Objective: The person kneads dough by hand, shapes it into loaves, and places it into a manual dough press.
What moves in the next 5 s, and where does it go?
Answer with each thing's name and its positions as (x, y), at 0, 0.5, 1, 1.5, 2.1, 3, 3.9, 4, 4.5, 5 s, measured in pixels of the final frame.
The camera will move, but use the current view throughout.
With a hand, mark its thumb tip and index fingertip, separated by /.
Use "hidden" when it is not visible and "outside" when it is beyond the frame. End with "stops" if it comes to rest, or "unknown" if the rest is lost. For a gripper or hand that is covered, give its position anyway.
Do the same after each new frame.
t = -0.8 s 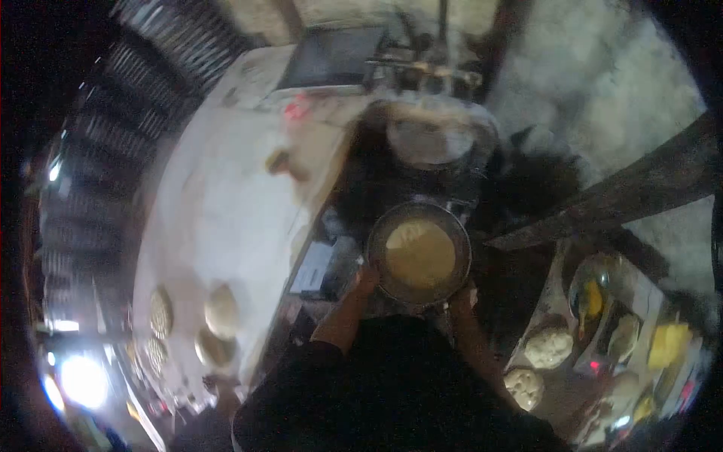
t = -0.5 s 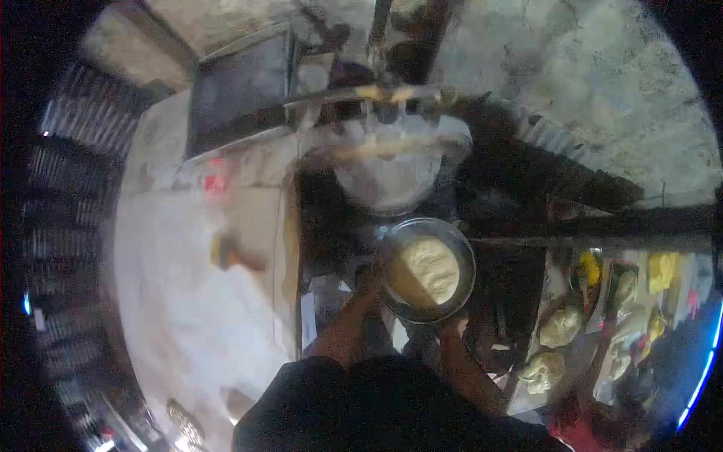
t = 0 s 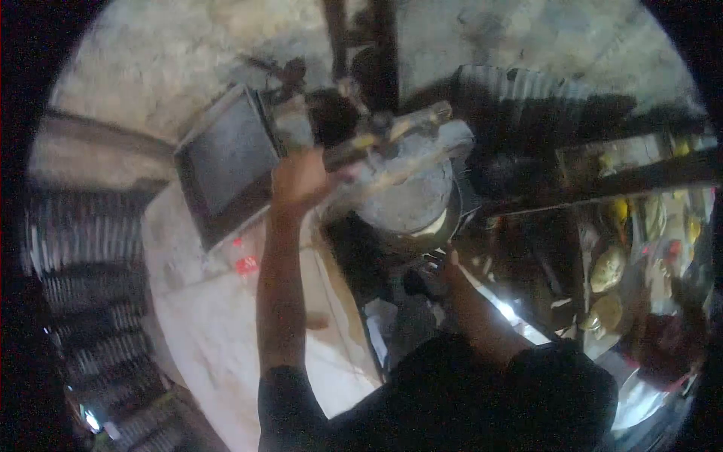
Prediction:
round metal pan with dough: (416, 221) hidden hidden hidden hidden hidden hidden hidden (396, 203) (396, 203)
long curved metal press lever: (337, 34) (337, 34) (337, 34) (396, 190) (477, 154) (464, 265) (430, 217) (437, 220) (438, 218) (412, 224)
short counterweighted press handle: (378, 133) (365, 155) (350, 134) (334, 114) (347, 134) hidden hidden hidden (319, 160) (338, 134)
left hand: (351, 152)/(324, 140) (337, 171)/(315, 167) (354, 153)/(345, 151) (345, 172)/(341, 167) (344, 181)/(333, 182) (434, 256)/(416, 241) (479, 295)/(471, 284) (480, 295)/(476, 281) (470, 292)/(472, 287) (317, 130)/(310, 130)
right hand: (441, 243)/(440, 247) (430, 181)/(422, 183) unknown

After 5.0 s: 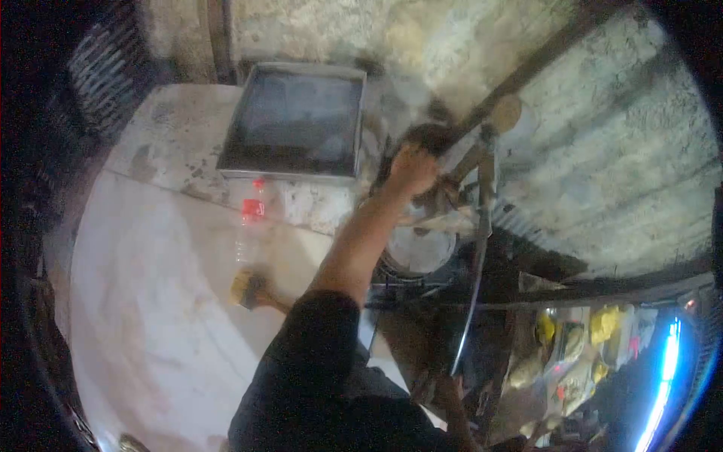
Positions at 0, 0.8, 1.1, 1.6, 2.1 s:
round metal pan with dough: (418, 254) (418, 254) (418, 254) (429, 268) (423, 296)
long curved metal press lever: (477, 271) (548, 107) (460, 151) stops
left hand: (442, 168)/(427, 162) (441, 189)/(430, 173) (346, 346)/(330, 333) (377, 397)/(374, 396) (381, 308)/(376, 306)
right hand: (456, 366)/(447, 367) (620, 93)/(620, 88) (514, 221)/(509, 214) (433, 278)/(424, 284) (467, 285)/(459, 293)

